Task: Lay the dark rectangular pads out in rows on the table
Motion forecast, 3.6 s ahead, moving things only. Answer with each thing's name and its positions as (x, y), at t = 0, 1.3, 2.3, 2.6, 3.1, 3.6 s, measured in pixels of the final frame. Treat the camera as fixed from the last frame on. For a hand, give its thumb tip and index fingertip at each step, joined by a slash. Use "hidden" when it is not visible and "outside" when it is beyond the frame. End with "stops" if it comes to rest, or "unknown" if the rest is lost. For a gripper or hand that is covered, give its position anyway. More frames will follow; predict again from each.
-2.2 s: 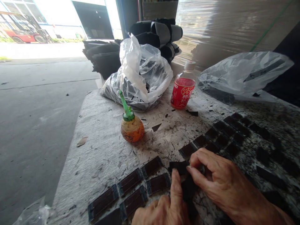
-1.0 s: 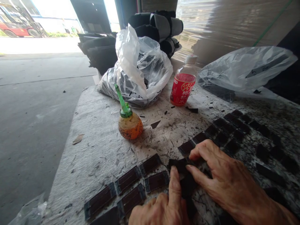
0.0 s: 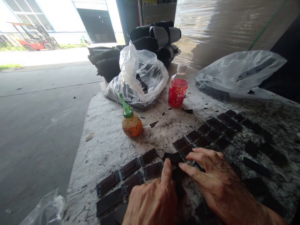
dark rectangular pad: (173, 158) (169, 163) (177, 184) (177, 184) (169, 168) (171, 169)
left hand: (164, 186)/(167, 160) (168, 182)/(172, 170) unknown
right hand: (196, 171)/(180, 167) (186, 172)/(171, 166) unknown

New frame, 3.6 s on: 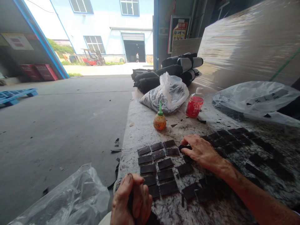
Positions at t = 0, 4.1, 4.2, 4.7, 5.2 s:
stack of dark rectangular pads: (141, 216) (122, 190) (123, 189) (96, 212) outside
left hand: (129, 172)/(142, 184) (119, 154)/(117, 166) (117, 152)/(115, 161) (79, 173)/(72, 188) (71, 184)/(67, 199)
right hand: (180, 147)/(182, 146) (191, 210)/(180, 174) (188, 208)/(177, 174) (146, 211)/(143, 180) (142, 200)/(139, 182)

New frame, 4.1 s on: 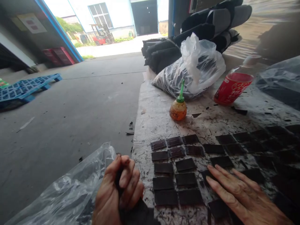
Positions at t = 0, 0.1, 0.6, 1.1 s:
stack of dark rectangular pads: (131, 207) (133, 206) outside outside
left hand: (128, 155)/(125, 170) (125, 152)/(122, 164) (74, 184)/(65, 208) (65, 199)/(65, 213)
right hand: outside/(206, 182) outside/(202, 182) (163, 221)/(158, 183) (158, 206)/(154, 183)

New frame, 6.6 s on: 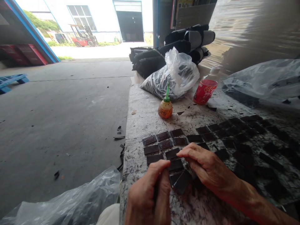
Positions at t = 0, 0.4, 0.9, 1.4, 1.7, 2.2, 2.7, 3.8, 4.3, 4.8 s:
stack of dark rectangular pads: (157, 189) hidden hidden hidden (175, 171) (170, 188) hidden outside (150, 202) (155, 179)
left hand: (169, 174)/(171, 164) (156, 190)/(170, 167) (165, 184)/(173, 168) (171, 169)/(168, 147) (183, 173)/(181, 156) (183, 172)/(185, 198) (179, 175)/(190, 191) (103, 171)/(130, 159) (123, 171)/(134, 165) (149, 164)/(155, 161)
right hand: (190, 158)/(177, 158) (195, 166)/(180, 165) (191, 157)/(177, 153) (200, 177)/(193, 189) (205, 194)/(200, 207) (226, 162)/(219, 164) (185, 182)/(178, 152) (181, 203)/(171, 181) (162, 194)/(151, 177) (164, 176)/(156, 167)

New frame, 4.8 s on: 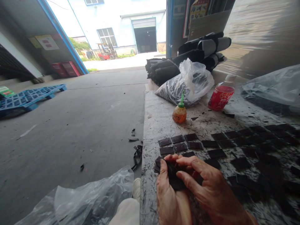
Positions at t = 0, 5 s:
right hand: (180, 172)/(173, 164) (190, 147)/(180, 144)

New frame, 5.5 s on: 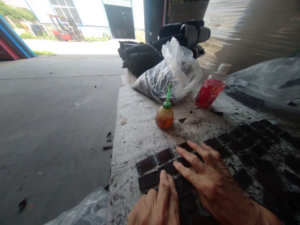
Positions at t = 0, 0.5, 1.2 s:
stack of dark rectangular pads: hidden (173, 209) outside
left hand: (160, 198)/(169, 182) (169, 214)/(187, 188) outside
right hand: (188, 173)/(176, 166) (225, 187)/(211, 178) outside

